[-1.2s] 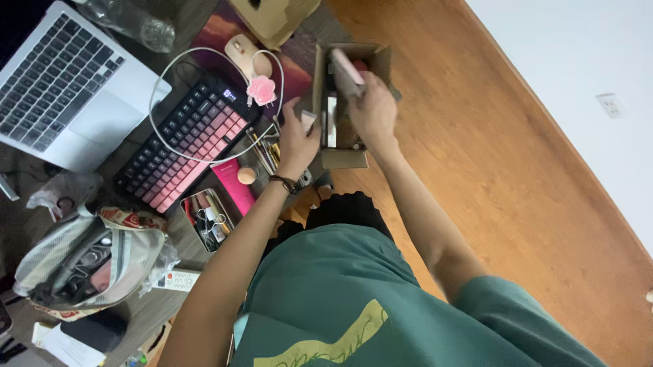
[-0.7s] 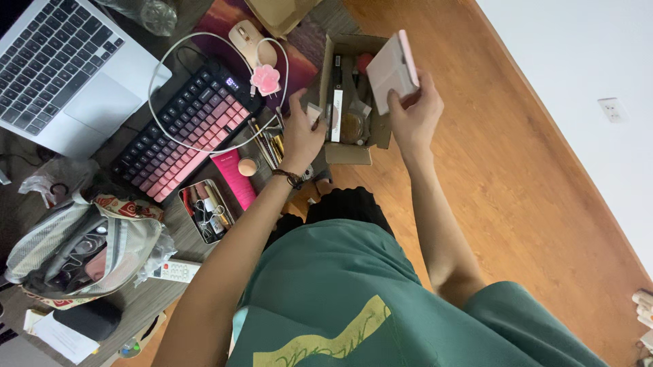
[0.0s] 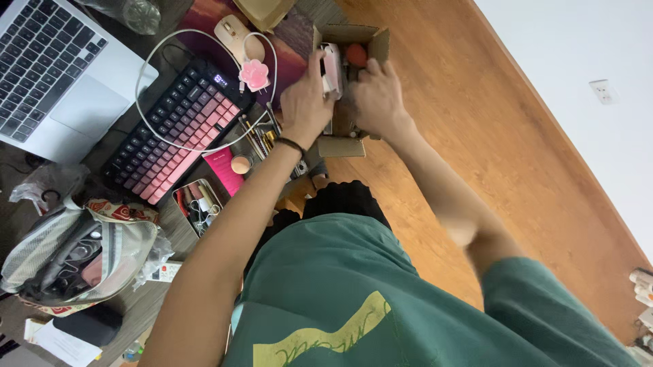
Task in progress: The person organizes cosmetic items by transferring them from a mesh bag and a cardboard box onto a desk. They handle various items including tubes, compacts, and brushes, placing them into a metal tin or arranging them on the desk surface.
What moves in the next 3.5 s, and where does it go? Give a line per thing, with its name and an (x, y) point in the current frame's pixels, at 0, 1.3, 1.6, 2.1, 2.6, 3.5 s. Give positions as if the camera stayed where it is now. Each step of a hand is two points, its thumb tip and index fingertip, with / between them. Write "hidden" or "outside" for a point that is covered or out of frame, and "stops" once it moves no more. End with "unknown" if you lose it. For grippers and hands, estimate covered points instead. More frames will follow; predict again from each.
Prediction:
left hand: (333, 92)/(319, 49) (325, 101)/(329, 66) (323, 100)/(327, 67) (323, 101)/(325, 74) (320, 101)/(325, 78) (319, 99)/(317, 76)
right hand: (358, 106)/(360, 93) (330, 97)/(342, 101) (362, 116)/(362, 111) (353, 104)/(352, 111) (358, 101)/(354, 92) (354, 105)/(349, 97)

